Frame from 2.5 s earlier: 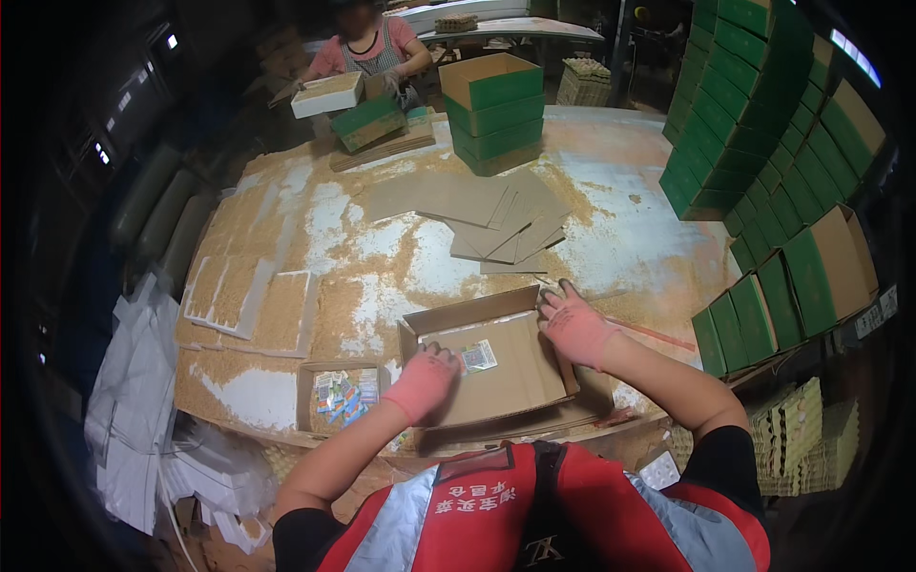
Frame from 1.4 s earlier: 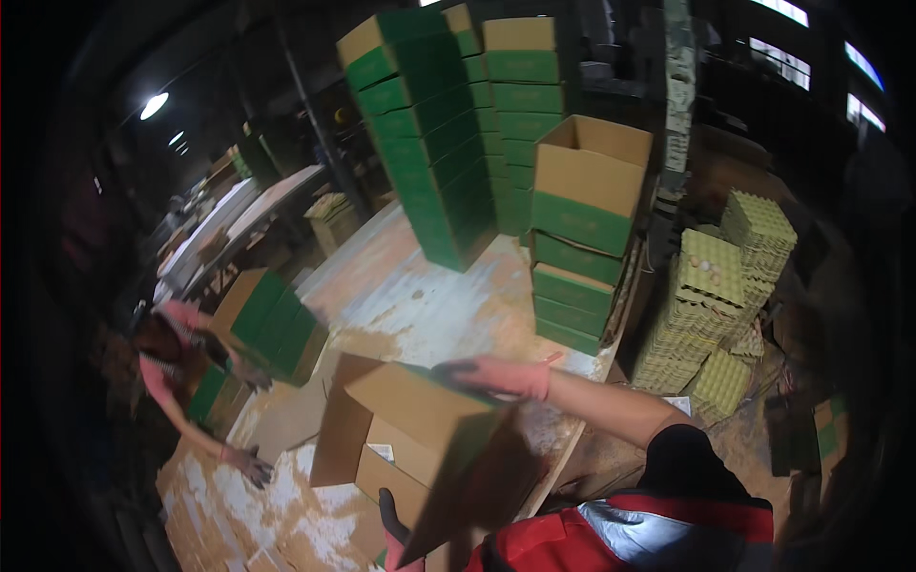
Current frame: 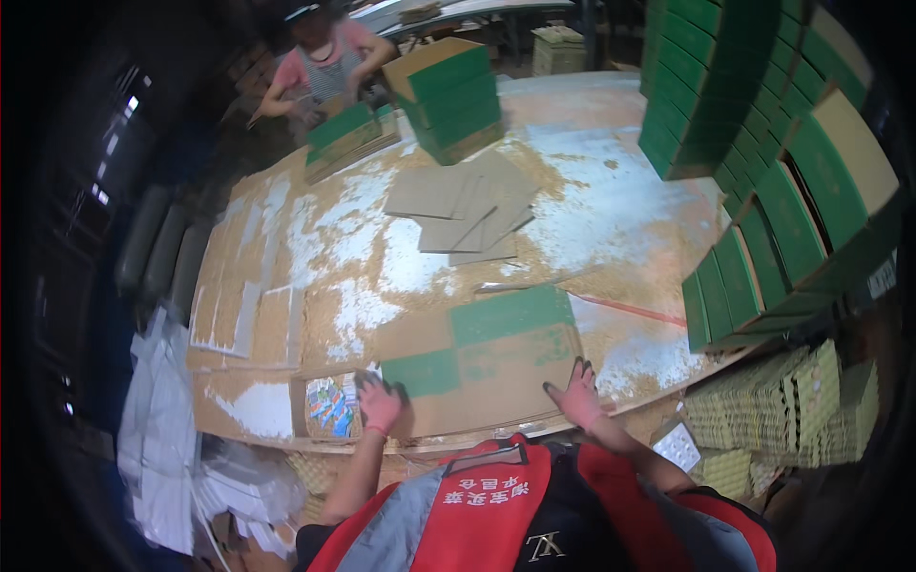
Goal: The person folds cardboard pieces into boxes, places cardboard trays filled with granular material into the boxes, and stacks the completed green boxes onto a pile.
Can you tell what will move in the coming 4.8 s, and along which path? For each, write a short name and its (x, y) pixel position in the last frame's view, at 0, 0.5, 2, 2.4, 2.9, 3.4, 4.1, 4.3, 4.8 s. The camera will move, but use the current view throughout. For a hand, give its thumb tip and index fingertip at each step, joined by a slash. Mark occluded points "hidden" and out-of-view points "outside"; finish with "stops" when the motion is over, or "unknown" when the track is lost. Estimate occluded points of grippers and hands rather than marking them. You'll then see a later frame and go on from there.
green cardboard box: (479, 360) (449, 355) (464, 360) (446, 318) (434, 374) (488, 341) (471, 356) (479, 356) (450, 367)
white tray of granular material: (275, 326) (275, 326) (275, 326) (275, 326) (275, 326) (291, 309) (308, 281) (379, 260) (456, 350)
left hand: (398, 385)/(370, 375) (409, 365)/(396, 335) (439, 356)/(422, 311) (392, 358)/(384, 339) (387, 382)/(374, 362) (444, 373)/(432, 352) (425, 386)/(427, 369) (411, 360)/(407, 343) (364, 335)/(375, 310)
right hand: (548, 387)/(581, 360) (560, 340)/(555, 313) (485, 278)/(488, 249) (480, 337)/(485, 304) (407, 357)/(390, 335) (305, 334)/(312, 341) (339, 280)/(338, 281) (432, 239)/(437, 249) (483, 306)/(496, 310)

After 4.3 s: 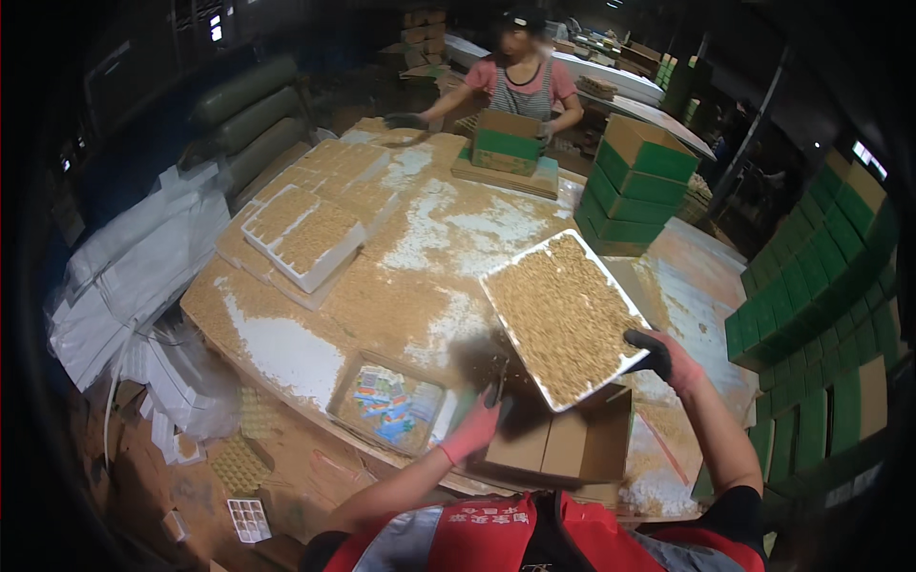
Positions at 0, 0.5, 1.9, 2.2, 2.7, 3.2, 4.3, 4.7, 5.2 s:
green cardboard box: (558, 433) (567, 439) (564, 406) (564, 406) (564, 406) (561, 398) hidden (877, 405) (875, 407)
green cardboard box: hidden hidden (596, 461) (596, 461) (596, 461) (596, 461) (596, 461) (596, 461) (564, 437)
white tray of granular material: (563, 317) (582, 429) (541, 418) (541, 418) hidden hidden hidden hidden hidden
brown cardboard sheet: hidden hidden (597, 323) (652, 323) (553, 409) (557, 406) (836, 387) (882, 369) hidden
small printed label: hidden hidden hidden (356, 366) (556, 421) (542, 410) hidden hidden hidden
left hand: (505, 410)/(505, 392) (532, 382)/(530, 357) (326, 400)/(326, 395) (354, 382)/(352, 373) (549, 423)/(559, 408) (475, 381)/(475, 371) (888, 359)/(888, 377) (871, 401)/(864, 385) (477, 409)/(445, 383)
right hand: (631, 333)/(621, 341) (642, 406)/(631, 411) (585, 327)/(601, 325) (664, 326)/(665, 326) (598, 454)/(590, 449) (622, 413)/(624, 396) unknown

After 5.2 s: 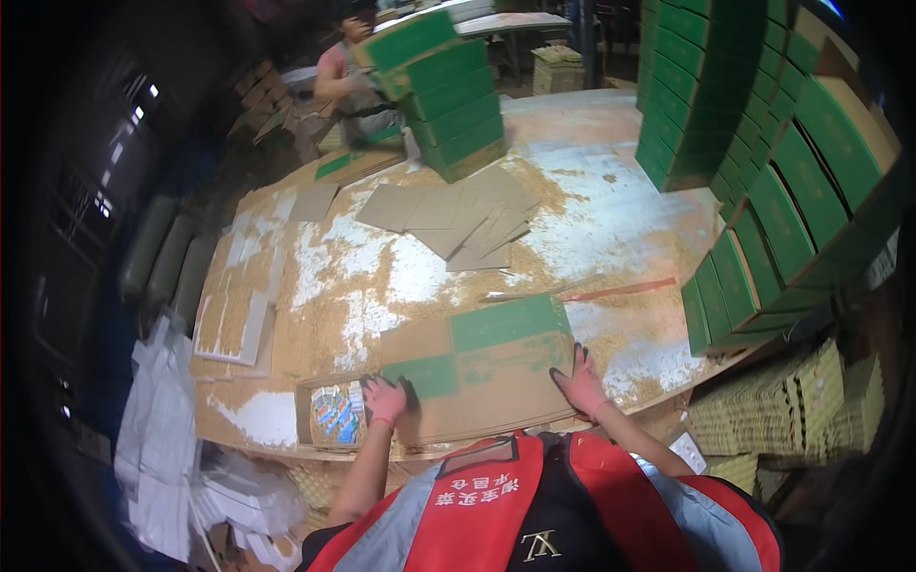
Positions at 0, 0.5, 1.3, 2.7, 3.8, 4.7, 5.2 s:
green cardboard box: (479, 368) (414, 367) (447, 335) (454, 344) (433, 335) (452, 371) (447, 359)
white tray of granular material: (230, 327) (230, 327) (230, 327) (230, 327) (242, 332) (416, 373) (421, 353)
left hand: (407, 378)/(374, 371) (369, 356)/(360, 359) (400, 393)/(408, 387) (430, 406)/(437, 408) (437, 378)/(423, 360) (398, 348)/(410, 337) (390, 349)/(397, 351)
right hand: (553, 373)/(580, 344) (545, 384)/(527, 352) (489, 246)/(478, 242) (454, 382)/(429, 356) (258, 337)/(273, 342) (491, 328)/(489, 316) (410, 392)/(397, 365)

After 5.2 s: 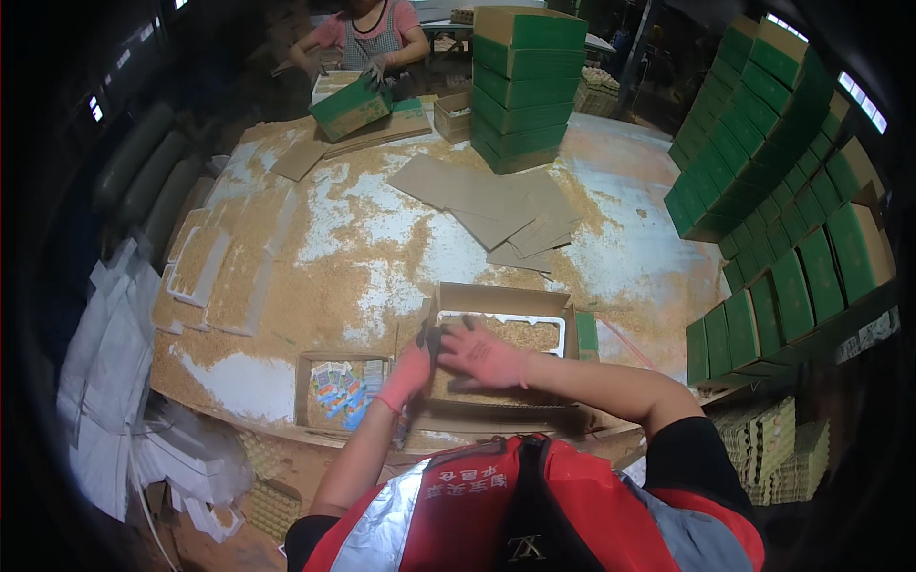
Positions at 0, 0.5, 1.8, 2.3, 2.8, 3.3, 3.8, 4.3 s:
green cardboard box: (498, 357) (499, 358) (499, 358) (499, 358) (485, 361) (665, 292) hidden hidden
white tray of granular material: (504, 350) (504, 362) (504, 407) hidden hidden hidden hidden hidden
brown cardboard sheet: (494, 214) (494, 214) (485, 345) (501, 360) (489, 367) hidden hidden hidden
small printed label: hidden hidden (324, 375) (502, 372) (486, 379) hidden hidden hidden
stack of green boxes: (780, 305) (780, 305) (780, 305) (780, 305) (780, 305) (780, 305) (780, 305) (825, 310)
left hand: (435, 337)/(433, 339) (475, 385)/(479, 333) (324, 384)/(317, 381) (480, 377)/(488, 356) (457, 369)/(442, 341) (591, 277)/(610, 293) (892, 191)/(887, 211) (884, 198)/(869, 210)
right hand: (457, 388)/(443, 357) (532, 349)/(520, 342) (559, 381)/(541, 381) (546, 399)/(529, 390) (528, 377)/(541, 369) (764, 295)/(753, 276) (890, 301)/(885, 289) unknown

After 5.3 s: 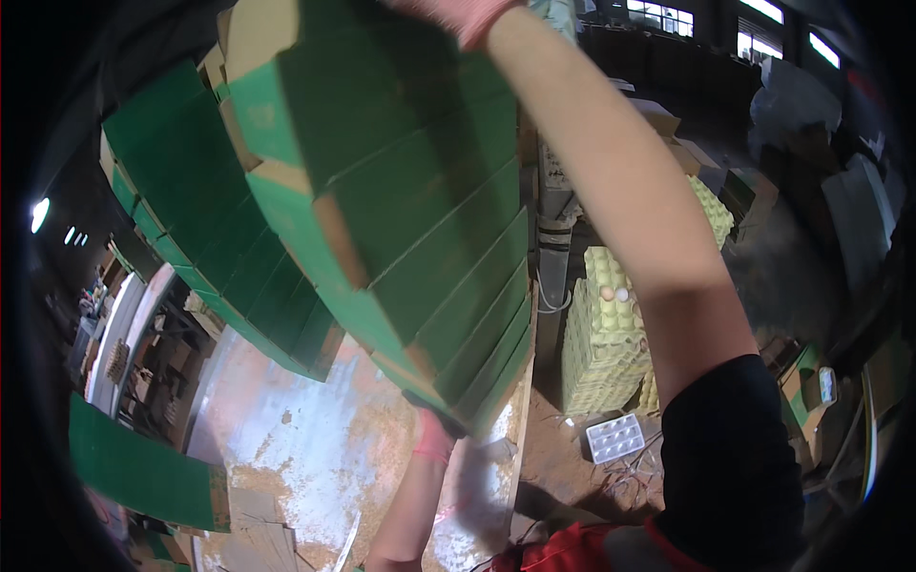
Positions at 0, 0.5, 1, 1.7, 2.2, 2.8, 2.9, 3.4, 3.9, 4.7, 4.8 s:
stack of green boxes: (408, 229) (441, 208) (441, 297) stops
left hand: (412, 382)/(456, 369) (482, 320)/(488, 317) (419, 555)/(419, 548) unknown
right hand: outside outside (432, 269)/(408, 240) outside outside unknown

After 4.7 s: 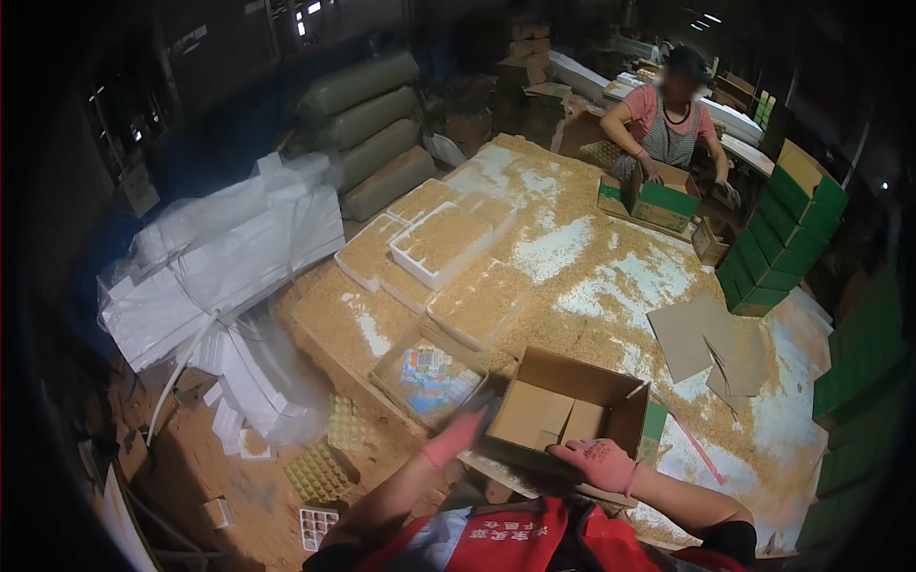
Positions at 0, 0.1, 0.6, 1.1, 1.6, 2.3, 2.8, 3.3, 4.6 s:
green cardboard box: (568, 418) (569, 422) (555, 415) (584, 397) (593, 429) (584, 403) (588, 407) (593, 409) (682, 445)
white tray of granular material: (441, 242) (441, 242) (441, 242) (456, 241) (590, 309) (577, 411) (581, 413) (581, 413) hidden
brown cardboard sheet: (681, 340) (681, 340) (681, 340) (681, 340) (681, 340) (681, 340) (685, 333) (690, 305) (665, 445)
left hand: (490, 427)/(493, 410) (498, 417)/(494, 394) (527, 397)/(531, 375) (538, 409)/(556, 390) (535, 402)/(538, 396) (524, 398)/(522, 379) (523, 397)/(521, 374) (528, 407)/(523, 389) (655, 443)/(655, 456)
right hand: (572, 466)/(556, 448) (547, 458)/(540, 438) (508, 312)/(511, 307) (444, 273)/(441, 280) (662, 347)/(654, 340) (639, 407)/(636, 395) (671, 341)/(695, 322) (686, 355)/(691, 333) (676, 502)/(687, 499)

